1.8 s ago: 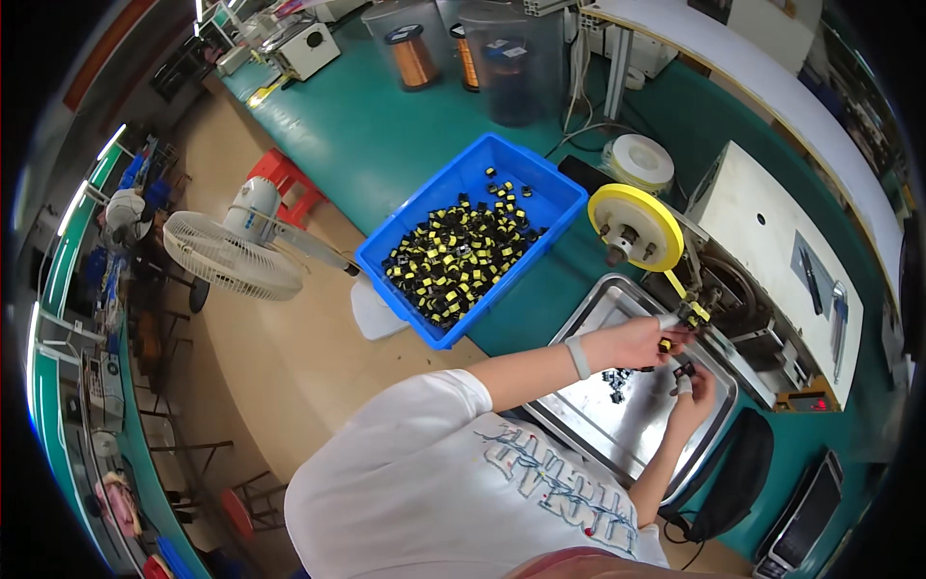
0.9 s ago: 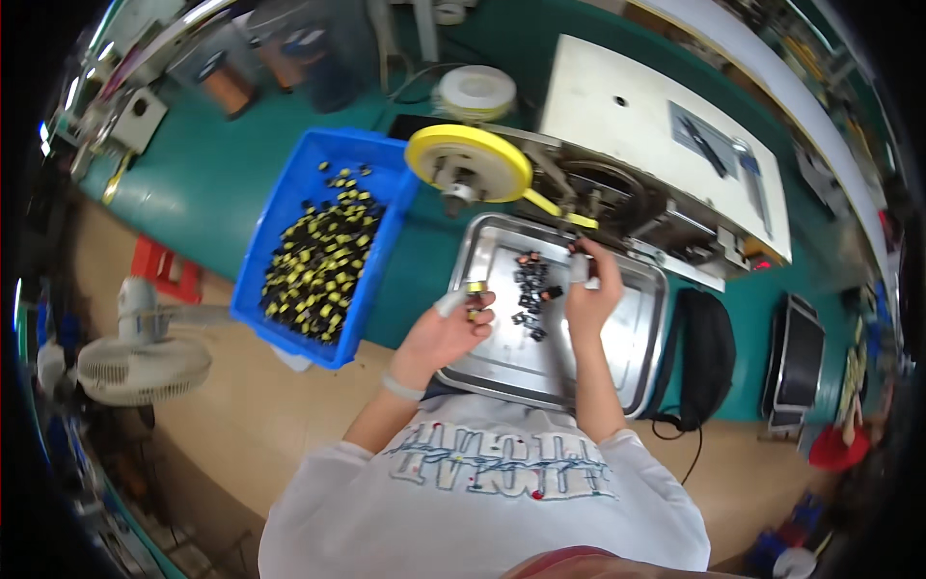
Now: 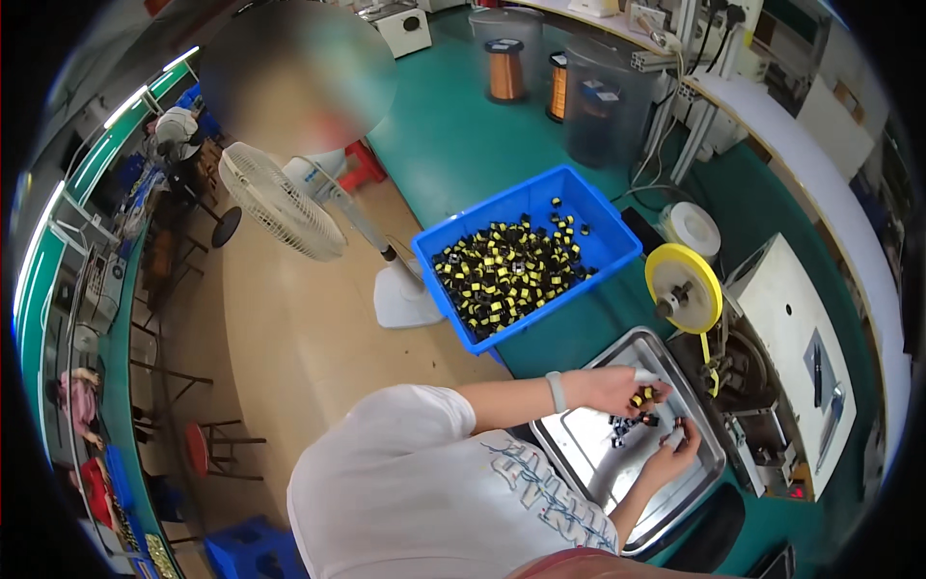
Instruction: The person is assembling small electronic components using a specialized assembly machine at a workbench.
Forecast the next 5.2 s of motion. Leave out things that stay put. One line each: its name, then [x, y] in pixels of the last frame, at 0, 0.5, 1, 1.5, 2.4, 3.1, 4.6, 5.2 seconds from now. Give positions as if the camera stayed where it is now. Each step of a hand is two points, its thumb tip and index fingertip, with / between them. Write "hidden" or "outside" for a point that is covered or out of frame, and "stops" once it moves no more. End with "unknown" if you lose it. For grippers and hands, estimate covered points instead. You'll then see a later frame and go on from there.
handful of yellow-taped components: [644, 397] [687, 398] [635, 400] [592, 376] [583, 377] [645, 391] hidden hidden
small black coil component: [679, 423] [691, 430] [706, 399] [702, 388] [709, 383] stops
small black coil component: hidden hidden hidden hidden hidden [664, 439] [679, 431] [685, 455]
left hand: [659, 380]/[668, 393] [698, 378]/[706, 391] [642, 383]/[657, 393] [589, 363]/[605, 369] [585, 348]/[585, 367] [656, 369]/[667, 384] [554, 260]/[554, 222] [349, 186]/[372, 124]
right hand: [677, 430]/[685, 420] [692, 438]/[697, 431] [700, 410]/[705, 404] [692, 402]/[695, 397] [644, 413]/[651, 393] [655, 447]/[663, 437] [672, 434]/[693, 426] [688, 453]/[696, 447]

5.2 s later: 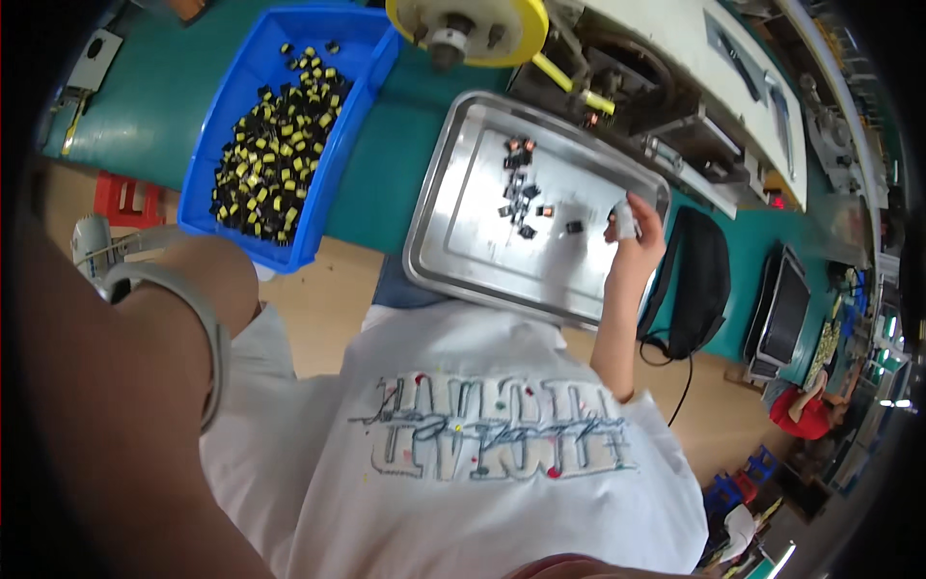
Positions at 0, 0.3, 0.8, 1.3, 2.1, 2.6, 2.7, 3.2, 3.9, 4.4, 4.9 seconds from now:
small black coil component: [590, 117] [590, 117] [590, 117] [590, 117] [576, 123] [428, 172] [401, 177] hidden hidden [444, 151] [557, 150]
small black coil component: [615, 214] [612, 212] [610, 211] [621, 208] [621, 198] [589, 129] [587, 131] [591, 119] stops
small black coil component: [546, 211] [546, 211] [546, 211] [546, 211] [546, 211] [546, 211] [546, 211] [546, 211] [545, 207] [543, 217] [583, 222]
right hand: [617, 206]/[622, 194] [612, 217]/[616, 202] [613, 208]/[615, 195] [615, 216]/[617, 202] [616, 210]/[618, 198] [578, 144]/[584, 134] [578, 143]/[583, 135] [567, 156]/[592, 139] [542, 204]/[537, 183] [537, 224]/[541, 207] [581, 217]/[577, 213]

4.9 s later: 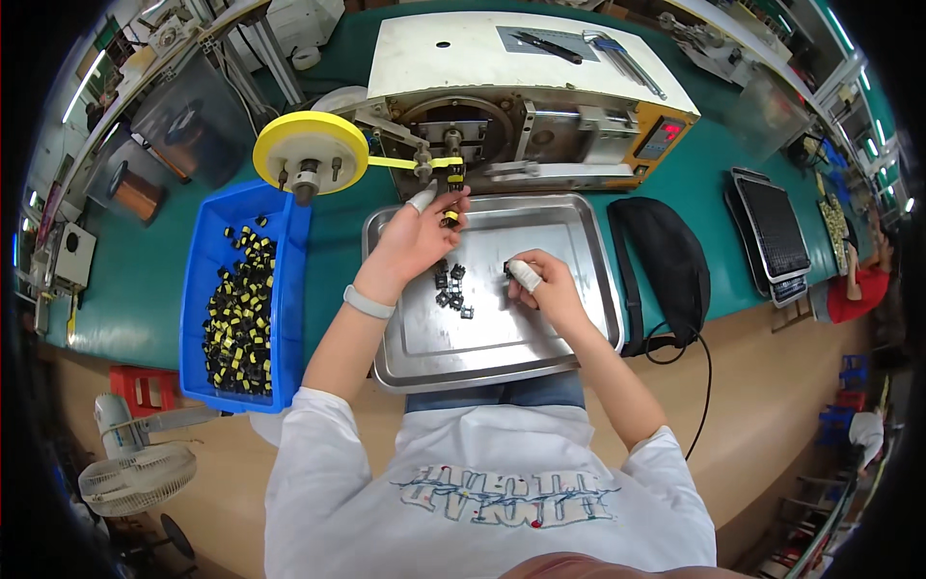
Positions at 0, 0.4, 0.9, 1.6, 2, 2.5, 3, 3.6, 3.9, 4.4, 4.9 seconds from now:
small black coil component: [456, 181] [458, 202] [412, 194] [419, 217] hidden hidden hidden hidden hidden hidden hidden
small black coil component: [511, 268] [508, 225] [457, 177] [444, 176] [452, 173] [426, 214] [393, 216] hidden hidden hidden hidden
small black coil component: hidden hidden hidden [488, 239] [509, 235] [485, 197] [456, 169] stops
small black coil component: hidden hidden hidden hidden hidden hidden hidden [455, 270] [472, 267] [484, 268] [507, 226]
handful of yellow-taped components: hidden [460, 215] [414, 208] [414, 224] [455, 214] [435, 225] [405, 220] [410, 214] [411, 219] [428, 221] [457, 204]
left hand: [434, 190]/[462, 194] [441, 194]/[465, 202] [403, 195]/[426, 195] [403, 207]/[415, 199] [434, 186]/[453, 186] [413, 206]/[430, 208] [379, 207]/[395, 207] [392, 199]/[400, 200] [400, 198]/[399, 195] [417, 194]/[424, 190] [442, 180]/[460, 181]
right hand: [512, 266]/[509, 265] [518, 223]/[510, 218] [464, 191]/[468, 194] [496, 233]/[483, 225] [518, 238]/[512, 230] [481, 201]/[487, 197] [446, 184]/[459, 179] [458, 290]/[459, 264] [478, 285]/[468, 262] [494, 276]/[488, 258] [504, 238]/[509, 228]

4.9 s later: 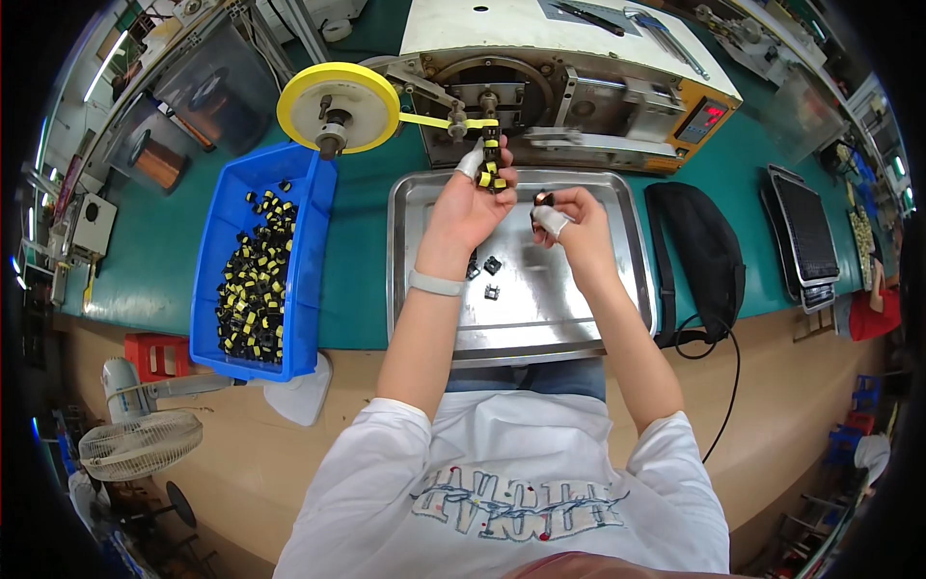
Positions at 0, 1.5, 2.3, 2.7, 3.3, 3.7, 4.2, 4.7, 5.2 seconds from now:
small black coil component: [543, 200] [497, 148] [522, 155] [506, 170] hidden hidden hidden hidden hidden
small black coil component: hidden [572, 399] [659, 413] [573, 263] [492, 154] [489, 139] stops
small black coil component: [492, 265] [492, 265] [492, 265] [492, 265] [492, 265] [492, 265] [492, 265] [502, 268] [513, 271]
small black coil component: [492, 291] [492, 291] [492, 291] [492, 291] [492, 291] [492, 291] [492, 291] [508, 289] [524, 287]
handful of yellow-taped components: [491, 174] [448, 187] [493, 180] [487, 188] [451, 193] [444, 189] [438, 190] [443, 193] [470, 187]
left hand: [476, 148]/[495, 150] [424, 164]/[441, 170] [482, 142]/[507, 139] [480, 159]/[493, 159] [441, 170]/[455, 165] [432, 166]/[446, 161] [424, 168]/[435, 161] [432, 171]/[444, 164] [454, 159]/[476, 152]
right hand: [538, 211]/[544, 202] [524, 328]/[566, 320] [700, 288]/[722, 275] [550, 215]/[557, 195] [503, 163]/[500, 153] [497, 152]/[495, 144] [482, 300]/[502, 257] [495, 290]/[491, 268] [511, 285]/[518, 267]

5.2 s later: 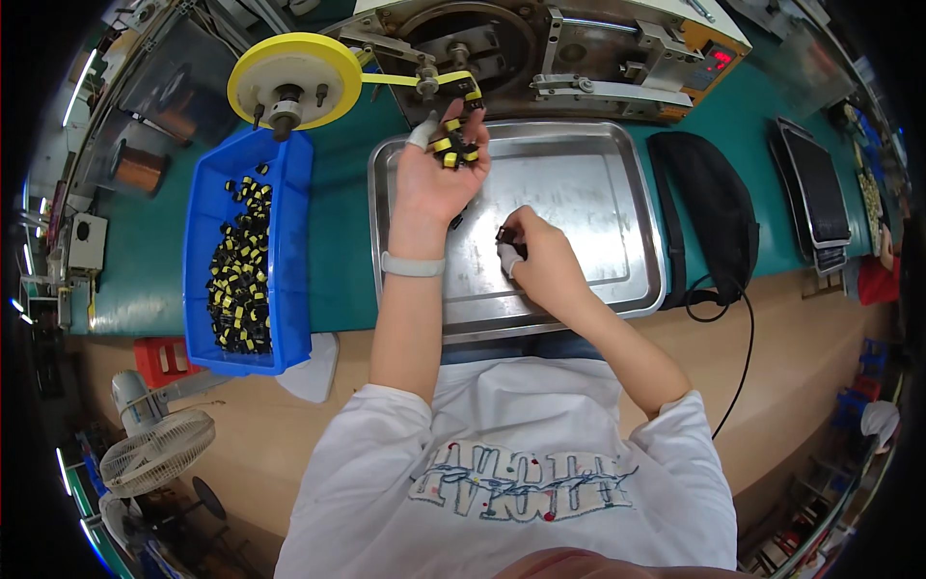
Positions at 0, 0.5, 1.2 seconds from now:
small black coil component: [473, 97] [471, 122] hidden
small black coil component: [506, 234] [551, 152] [468, 98]
small black coil component: [519, 250] [551, 201] hidden
handful of yellow-taped components: [453, 146] [476, 146] [433, 149]
left hand: [433, 118]/[456, 109] [457, 111]/[475, 115] [407, 127]/[423, 126]
right hand: [506, 249]/[513, 229] [535, 168]/[554, 162] [455, 113]/[475, 105]

